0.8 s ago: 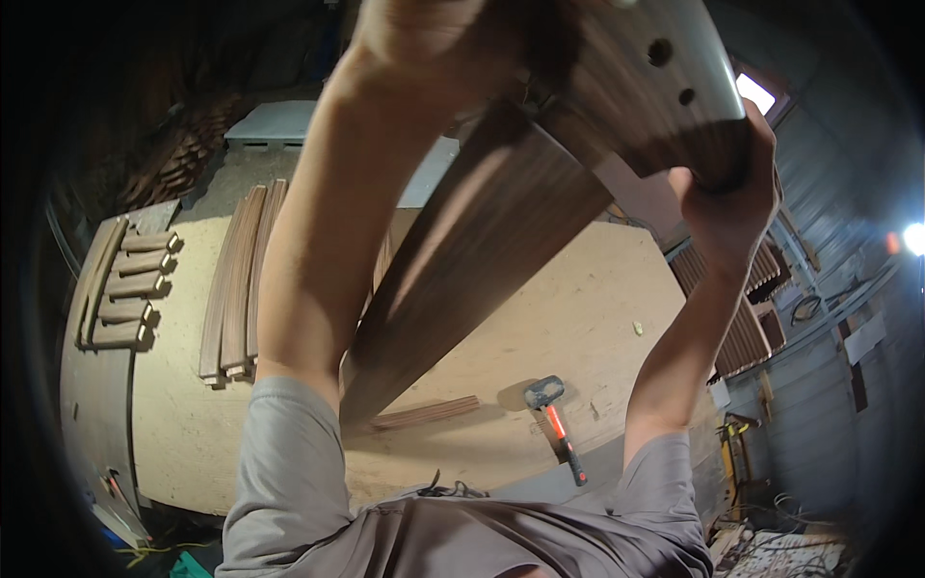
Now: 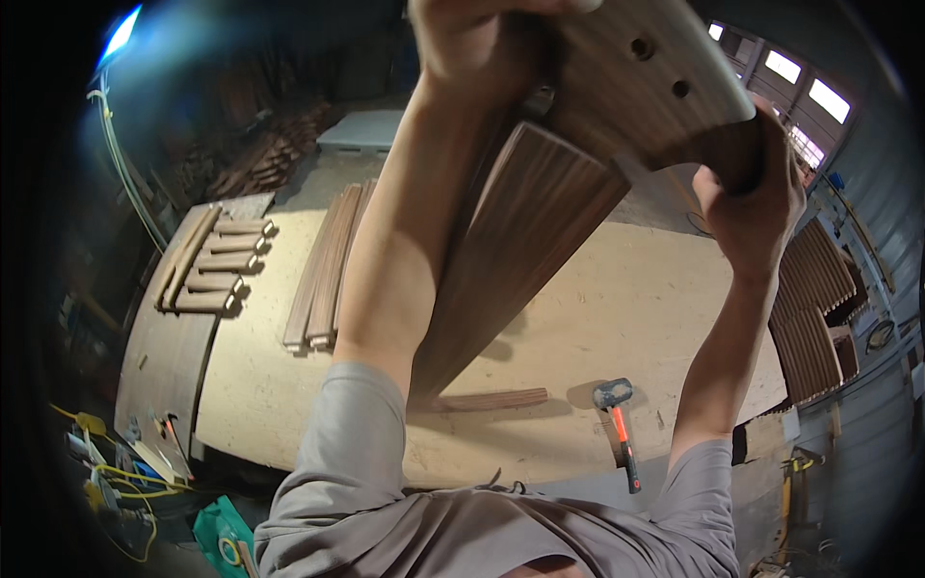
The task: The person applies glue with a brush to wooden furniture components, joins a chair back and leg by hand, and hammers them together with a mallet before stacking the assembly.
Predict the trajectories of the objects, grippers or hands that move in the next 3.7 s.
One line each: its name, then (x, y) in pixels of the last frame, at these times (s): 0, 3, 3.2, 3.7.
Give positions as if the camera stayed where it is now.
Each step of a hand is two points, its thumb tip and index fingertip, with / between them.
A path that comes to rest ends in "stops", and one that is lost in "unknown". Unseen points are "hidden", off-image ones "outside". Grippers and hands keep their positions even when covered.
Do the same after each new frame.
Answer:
rubber mallet with orange and black handle: (620, 425) (499, 299) (513, 291) (545, 287)
H-shaped wooden chair back and legs assembly: (506, 246) hidden hidden (505, 223)
right hand: (707, 151)/(730, 88) (477, 319)/(493, 286) (482, 318)/(500, 286) (484, 318)/(505, 294)

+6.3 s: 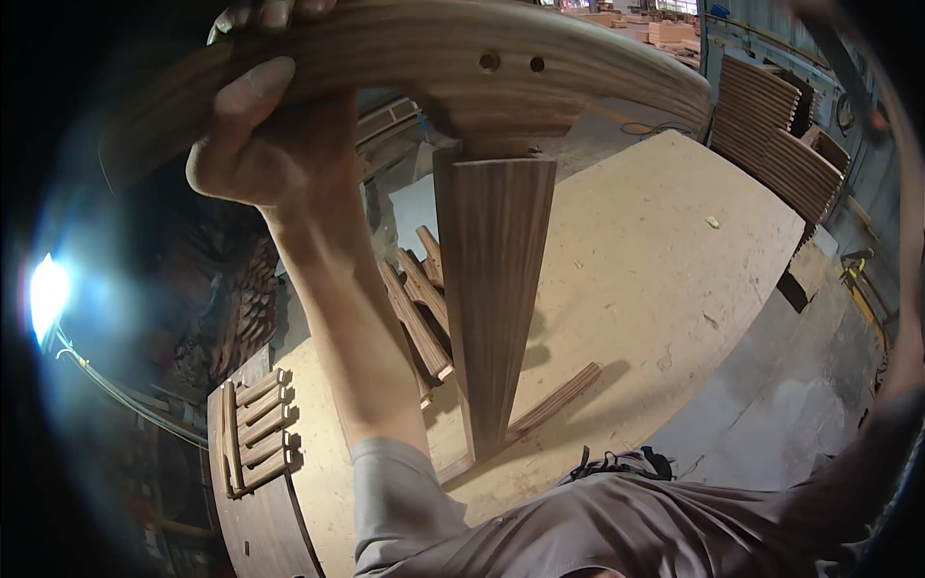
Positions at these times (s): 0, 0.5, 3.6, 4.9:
rubber mallet with orange and black handle: hidden hidden (781, 245) (711, 330)
H-shaped wooden chair back and legs assembly: (491, 282) (511, 286) (511, 350) (585, 471)
left hand: (267, 81)/(253, 4) (272, 85)/outside (498, 285)/(472, 250) (500, 512)/(503, 505)

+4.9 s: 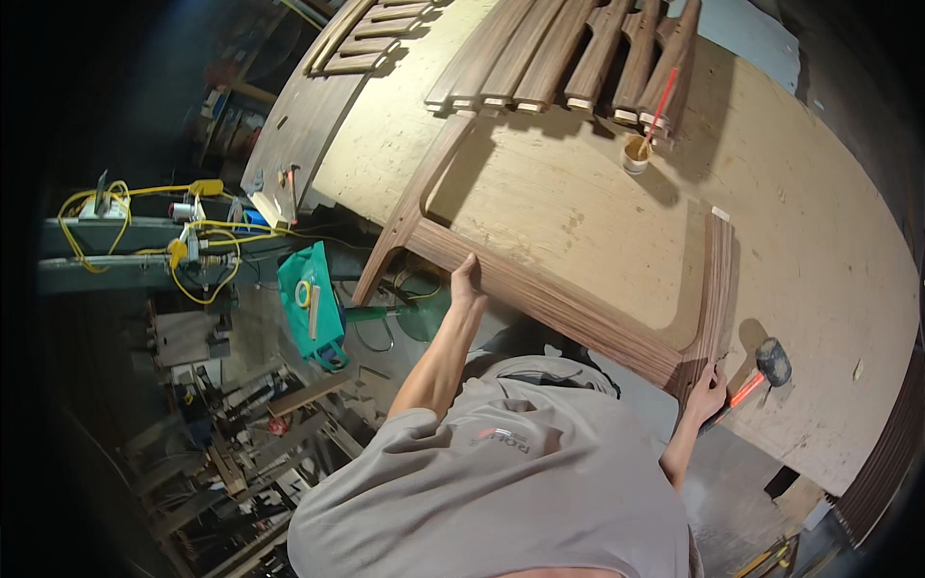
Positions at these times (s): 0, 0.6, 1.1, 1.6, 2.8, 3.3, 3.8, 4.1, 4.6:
H-shaped wooden chair back and legs assembly: (556, 306) (605, 409) stops
left hand: (470, 252)/(481, 250) (477, 283)/(475, 294) (481, 321)/(480, 319) (608, 403)/(611, 396) (725, 530)/(727, 527) (717, 514)/(719, 508) outside unknown
right hand: (713, 363)/(718, 366) (721, 400)/(731, 400) (733, 422)/(745, 422) (627, 481)/(631, 479) outside/(638, 575) (616, 574)/(616, 573) outside outside outside

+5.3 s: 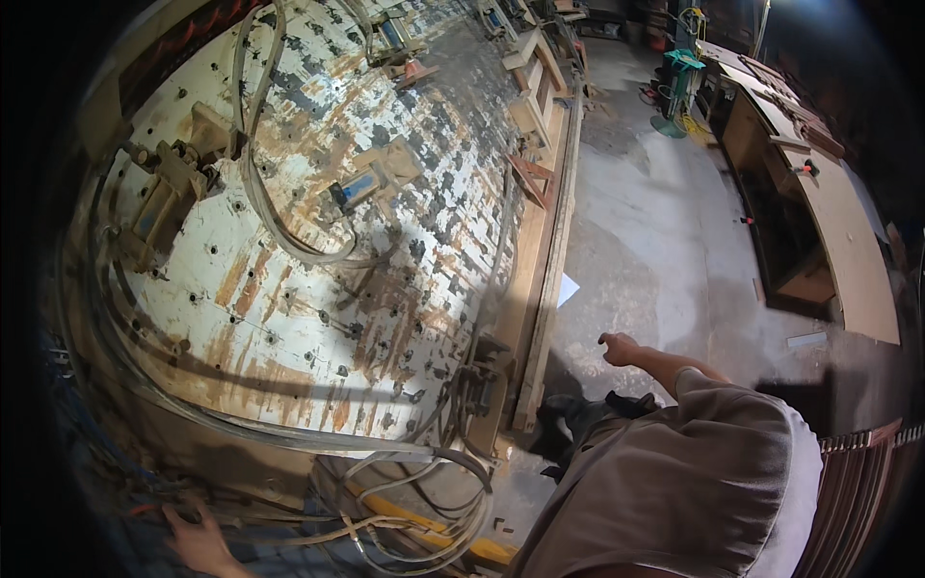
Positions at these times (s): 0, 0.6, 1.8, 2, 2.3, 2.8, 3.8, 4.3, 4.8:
left hand: (190, 501)/(163, 498) (190, 500)/(161, 495) (579, 389)/(577, 389) (552, 307)/(557, 311) (570, 168)/(567, 170) (565, 136)/(566, 137) (537, 122)/(537, 129) stops
right hand: (614, 354)/(606, 341) (658, 371)/(653, 361) (692, 287)/(690, 284) (724, 288)/(722, 288) (718, 246)/(717, 249) (695, 184)/(693, 186) (653, 106)/(654, 110) (666, 108)/(666, 112) (642, 94)/(640, 97)

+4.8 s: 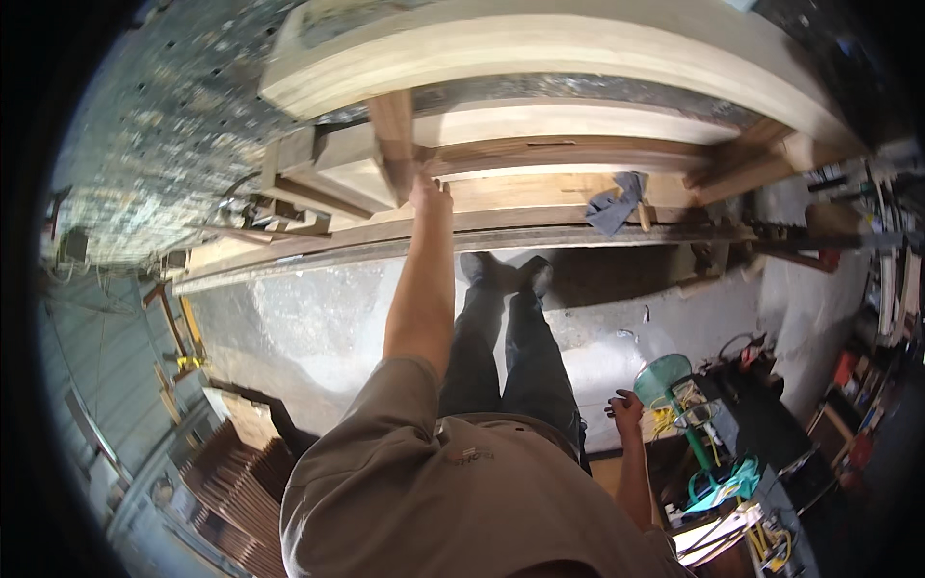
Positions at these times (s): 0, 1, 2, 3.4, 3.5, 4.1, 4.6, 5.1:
H-shaped wooden chair back and legs assembly: (564, 152) (517, 203) (476, 341) (301, 387) (293, 443) (314, 479) (332, 479) (330, 480)
left hand: (427, 164)/(421, 166) (440, 253)/(387, 243) (387, 484)/(350, 510) (298, 519)/(299, 506) (287, 519)/(284, 501) (325, 541)/(317, 535) (340, 538)/(335, 527) (333, 537)/(332, 531)
right hand: (613, 400)/(616, 390) (603, 215)/(589, 177) (546, 450)/(524, 422) (304, 475)/(328, 445) (303, 483)/(325, 451) (311, 508)/(323, 474) (315, 507)/(322, 487) (306, 505)/(315, 488)

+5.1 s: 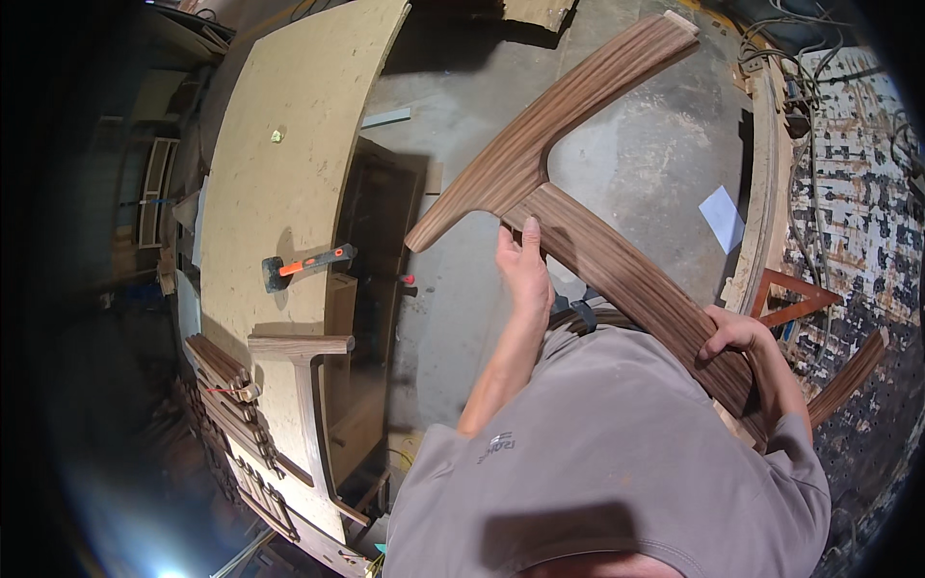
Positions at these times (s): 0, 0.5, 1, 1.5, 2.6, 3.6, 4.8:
H-shaped wooden chair back and legs assembly: (636, 289) (638, 288) (630, 290) (619, 273) outside hidden hidden
left hand: (531, 219)/(527, 208) (533, 221)/(526, 211) (527, 222)/(517, 215) (527, 186)/(533, 190) (613, 41)/(607, 38) outside unknown
right hand: (705, 356)/(688, 338) (707, 359)/(689, 337) (701, 357)/(688, 341) (677, 342)/(668, 297) (723, 12)/outside unknown

